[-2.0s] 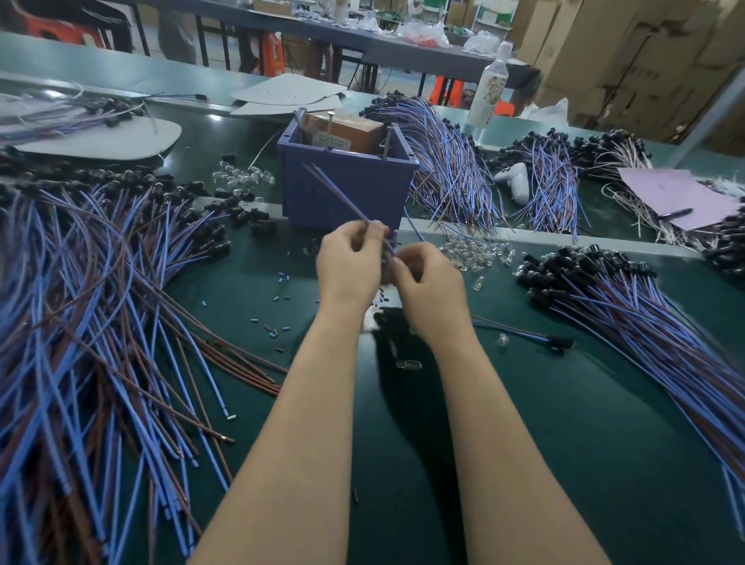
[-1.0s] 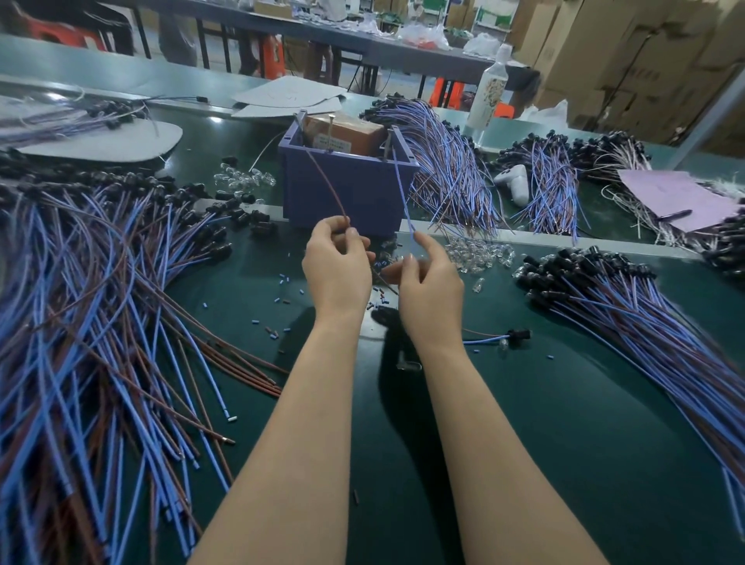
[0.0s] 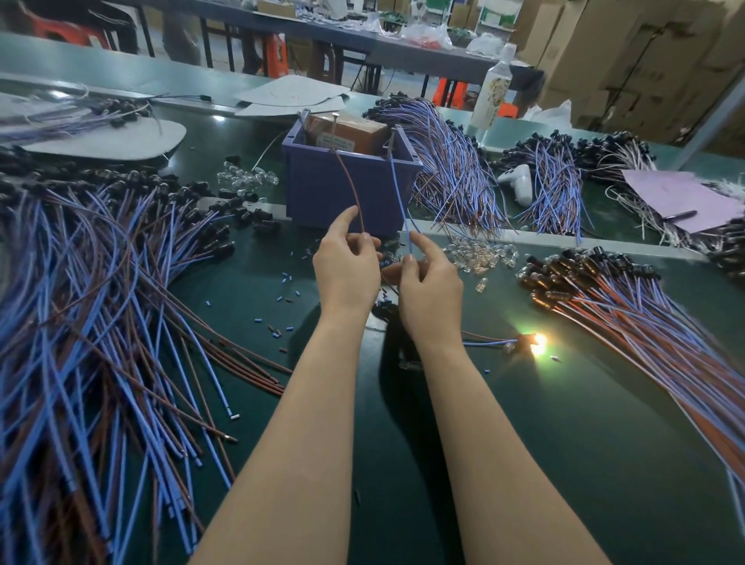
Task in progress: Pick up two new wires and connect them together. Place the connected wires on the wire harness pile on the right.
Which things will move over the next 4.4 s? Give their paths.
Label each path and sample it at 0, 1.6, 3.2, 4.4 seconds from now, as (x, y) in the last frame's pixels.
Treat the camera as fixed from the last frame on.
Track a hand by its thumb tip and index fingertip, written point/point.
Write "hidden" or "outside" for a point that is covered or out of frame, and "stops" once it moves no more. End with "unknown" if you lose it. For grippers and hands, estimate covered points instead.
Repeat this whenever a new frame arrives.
blue and brown wire pair with black lamp socket: (403, 291) (704, 357) hidden hidden
blue and brown wire pair with black lamp socket: hidden hidden (178, 263) (388, 279)
left hand: (362, 232)/(352, 202) (658, 319)/(639, 315) (203, 158)/(208, 140) (413, 185)/(431, 201)
right hand: (410, 255)/(409, 229) (720, 362)/(695, 348) (219, 272)/(227, 276) (396, 256)/(382, 265)

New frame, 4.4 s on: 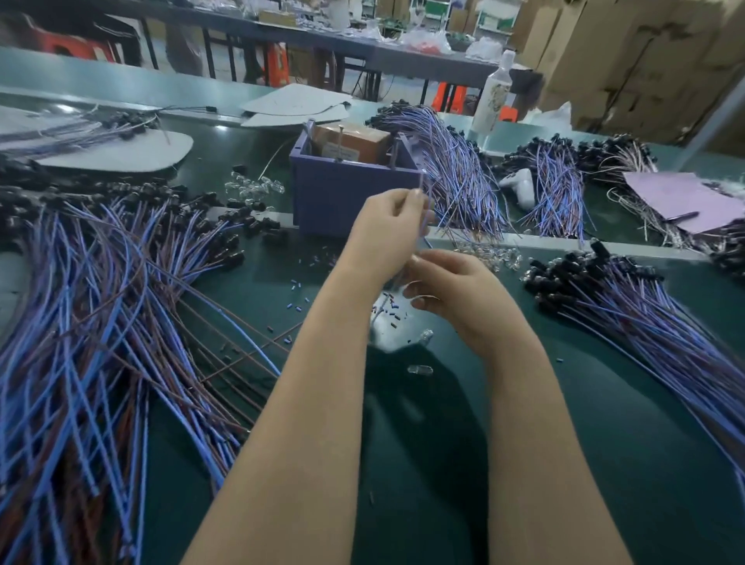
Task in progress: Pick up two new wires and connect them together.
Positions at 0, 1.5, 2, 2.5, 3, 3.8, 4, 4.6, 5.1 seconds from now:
blue and brown wire pair with black lamp socket: (396, 285) (512, 254) (530, 286) (464, 284) (418, 304) (406, 298) (404, 298) stops
left hand: (418, 194)/(436, 209) (407, 264)/(411, 277) (382, 266)/(388, 243) (378, 226)/(386, 231) (396, 251)/(402, 249) (355, 235)/(365, 234) (357, 235)/(362, 223) (358, 236)/(351, 212) (358, 236)/(354, 211)
right hand: (403, 262)/(390, 272) (449, 251)/(446, 257) (457, 253)/(458, 256) (411, 249)/(394, 263) (402, 264)/(391, 265) (417, 266)/(416, 240) (412, 266)/(411, 243) (410, 269)/(410, 239) (408, 269)/(403, 241)

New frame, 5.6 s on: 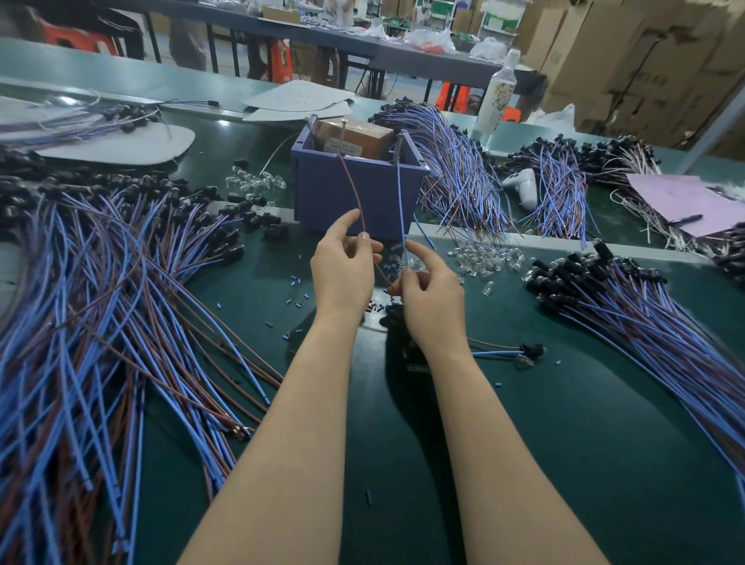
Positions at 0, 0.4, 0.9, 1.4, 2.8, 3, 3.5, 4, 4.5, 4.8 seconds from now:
blue and brown wire pair with black lamp socket: (399, 294) (400, 293) (400, 293) (400, 293) (401, 293) (401, 293) (400, 293) (401, 293) (358, 285) (299, 275)
left hand: (360, 232)/(357, 207) (363, 231)/(361, 205) (368, 232)/(363, 202) (364, 234)/(358, 206) (370, 234)/(361, 201) (373, 233)/(363, 200) (371, 233)/(363, 201) (373, 233)/(367, 202) (285, 182)/(295, 179) (345, 203)/(327, 170)
right hand: (408, 266)/(403, 238) (409, 268)/(401, 237) (409, 270)/(400, 237) (408, 269)/(398, 235) (407, 270)/(394, 237) (406, 271)/(393, 238) (404, 270)/(392, 238) (404, 271)/(394, 236) (425, 250)/(414, 244) (430, 295)/(415, 289)

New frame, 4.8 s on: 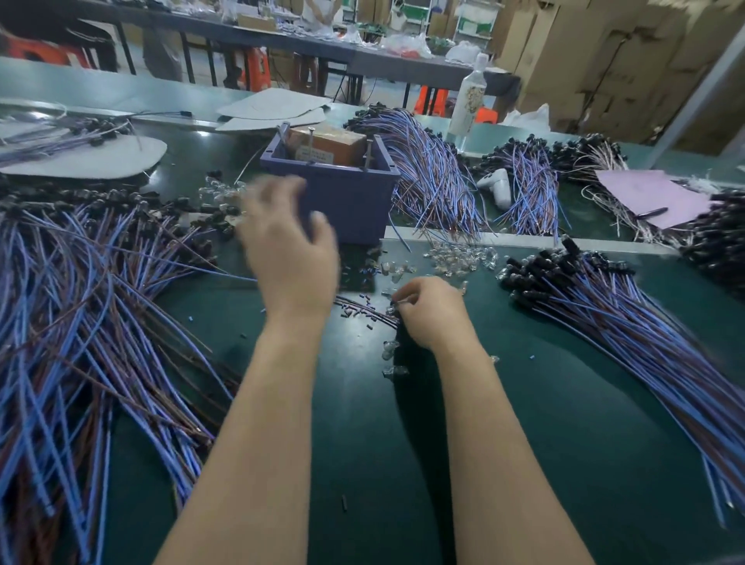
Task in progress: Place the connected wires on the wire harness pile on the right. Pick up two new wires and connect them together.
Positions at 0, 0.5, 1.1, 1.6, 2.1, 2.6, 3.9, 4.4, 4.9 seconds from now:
blue and brown wire pair with black lamp socket: (274, 285) (277, 293) (258, 315) (258, 314) (237, 318) (233, 319) (231, 269) (226, 266) (224, 268)
small clear bulb: (395, 372) (395, 372) (395, 372) (395, 372) (395, 372) hidden hidden (371, 256) (374, 258)
left hand: (313, 212)/(295, 180) (415, 288)/(406, 287) (382, 277)/(387, 282) (380, 273)/(388, 279) (353, 253)/(362, 255) (346, 255)/(351, 254) (361, 269)/(363, 256) (359, 271)/(370, 257) (366, 270)/(369, 260)
right hand: (406, 299)/(391, 294) (431, 292)/(419, 290) (392, 274)/(385, 275) (393, 269)/(386, 269) (408, 283)/(400, 272) (376, 329)/(388, 326) (392, 276)/(394, 274) (378, 255)/(373, 247) (383, 261)/(376, 255)

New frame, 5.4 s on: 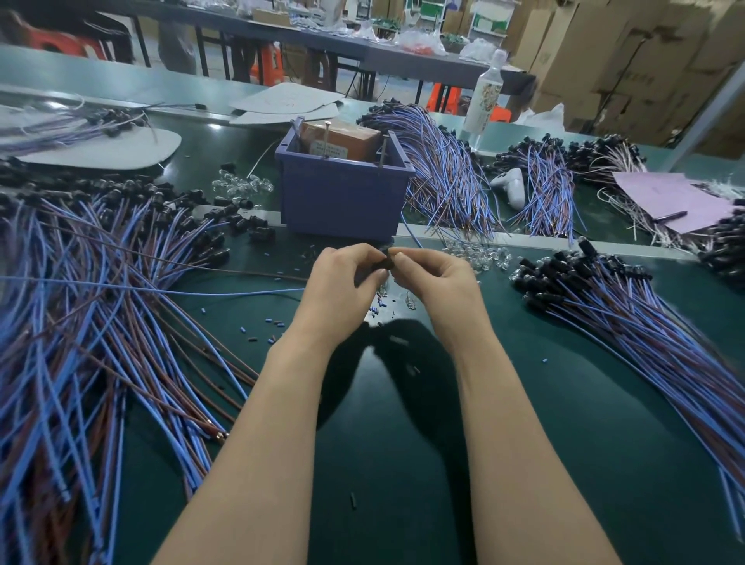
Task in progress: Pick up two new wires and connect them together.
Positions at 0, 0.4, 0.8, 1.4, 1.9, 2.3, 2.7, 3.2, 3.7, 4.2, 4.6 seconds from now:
blue and brown wire pair with black lamp socket: (233, 284) (236, 288) (266, 282) (405, 264) (400, 282) (398, 282) (397, 291) (390, 286) (385, 279) stops
left hand: (383, 268)/(389, 257) (379, 262)/(386, 247) (363, 233)/(390, 268) (369, 236)/(390, 246) (372, 258)/(379, 254) (349, 242)/(360, 247) (344, 242)/(331, 219) (336, 240)/(328, 211) (339, 228)/(328, 199) (344, 225)/(332, 196) (344, 226)/(335, 196)
right hand: (396, 260)/(389, 255) (384, 255)/(382, 253) (448, 241)/(445, 238) (415, 232)/(404, 229) (390, 257)/(380, 263) (399, 254)/(392, 255) (411, 259)/(413, 221) (395, 264)/(391, 226) (388, 262)/(383, 229) stops

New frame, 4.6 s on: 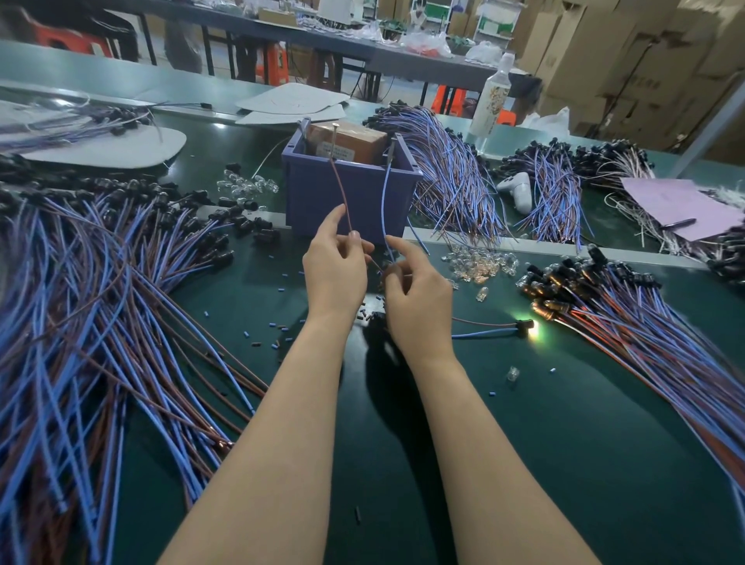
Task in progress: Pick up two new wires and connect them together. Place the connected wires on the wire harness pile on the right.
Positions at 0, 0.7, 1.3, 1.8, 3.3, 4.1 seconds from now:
blue and brown wire pair with black lamp socket: (390, 281) (391, 280) (718, 204) (711, 355) hidden hidden
blue and brown wire pair with black lamp socket: hidden hidden hidden hidden (196, 238) (369, 274)
left hand: (351, 230)/(342, 199) (360, 225)/(365, 219) (649, 206)/(651, 249) (661, 313)/(658, 295) (244, 157)/(249, 141) (412, 195)/(416, 227)
right hand: (395, 270)/(386, 235) (394, 271)/(381, 244) outside outside/(732, 368) (255, 253)/(250, 269) (490, 225)/(510, 225)

